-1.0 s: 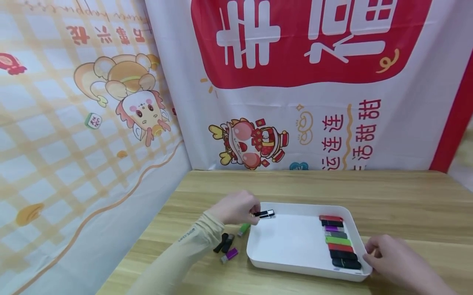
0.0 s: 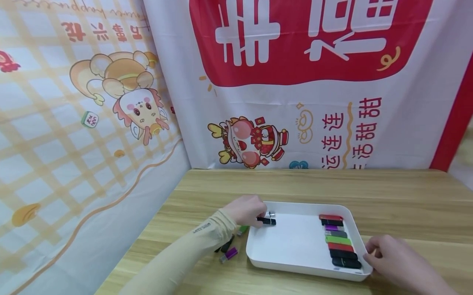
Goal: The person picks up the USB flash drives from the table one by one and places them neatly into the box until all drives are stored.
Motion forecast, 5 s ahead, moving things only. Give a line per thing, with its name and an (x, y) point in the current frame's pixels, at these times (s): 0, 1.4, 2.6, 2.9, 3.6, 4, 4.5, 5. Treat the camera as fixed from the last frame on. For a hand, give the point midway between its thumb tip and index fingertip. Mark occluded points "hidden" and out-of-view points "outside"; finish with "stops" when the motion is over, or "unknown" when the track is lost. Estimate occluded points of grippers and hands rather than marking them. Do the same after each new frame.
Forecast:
left hand: (257, 222) (239, 209) (235, 232) (233, 235) (235, 233) stops

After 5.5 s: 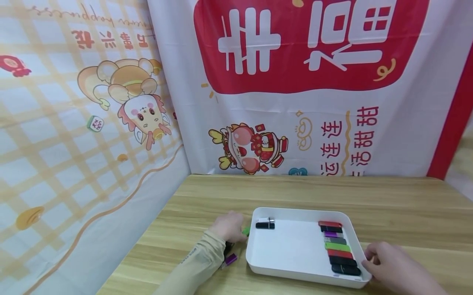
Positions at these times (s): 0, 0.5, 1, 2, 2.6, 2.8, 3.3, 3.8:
green USB drive: (245, 231) (244, 221) (240, 205) (269, 221) (267, 226) (267, 228) stops
left hand: (238, 236) (236, 228) (232, 217) (257, 227) (255, 227) (255, 227) (255, 228) (258, 226)

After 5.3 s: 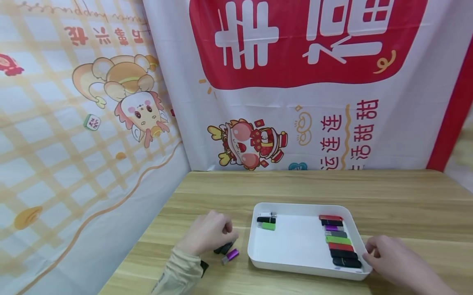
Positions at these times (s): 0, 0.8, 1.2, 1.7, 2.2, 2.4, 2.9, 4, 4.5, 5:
purple USB drive: (231, 256) (233, 254) (232, 255) (232, 255) (231, 256) (231, 256) (231, 257) (231, 256) (230, 250) (231, 245)
left hand: (229, 236) (224, 259) (225, 260) (222, 260) (216, 261) (216, 261) (215, 262) (221, 263) (219, 259) (218, 254)

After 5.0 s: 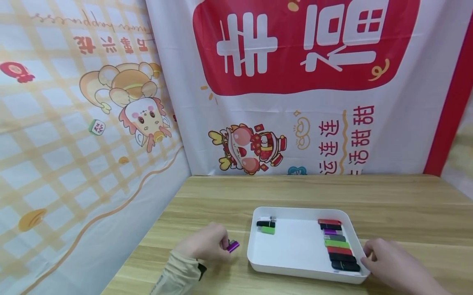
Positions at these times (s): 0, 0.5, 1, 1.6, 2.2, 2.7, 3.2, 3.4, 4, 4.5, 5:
purple USB drive: (232, 247) (241, 236) (256, 230) (265, 233) stops
left hand: (220, 255) (228, 242) (243, 234) (253, 234) (254, 233) (253, 231) (253, 232) (254, 233) (246, 221) (216, 235) (213, 244)

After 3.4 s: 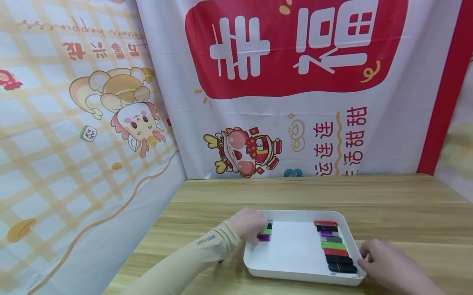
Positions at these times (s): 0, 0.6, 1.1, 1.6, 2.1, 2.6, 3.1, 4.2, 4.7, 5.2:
rounded black USB drive: (217, 253) (217, 253) (217, 253) (217, 253) (219, 251) (219, 250) (218, 248) (219, 249) (219, 242) (220, 239)
left hand: (250, 236) (242, 225) (212, 241) (208, 250) (211, 253) (212, 257) (212, 255) (210, 253) (211, 247) (214, 243)

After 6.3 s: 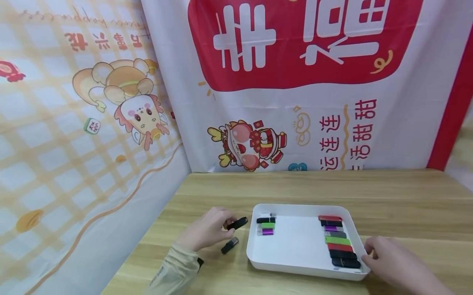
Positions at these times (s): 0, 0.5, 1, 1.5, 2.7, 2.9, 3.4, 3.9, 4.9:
rounded black USB drive: (237, 224) (258, 217) (267, 229) (267, 235) stops
left hand: (232, 227) (251, 221) (259, 232) (257, 236) (256, 232) (252, 227) (238, 234) (230, 239) (228, 243)

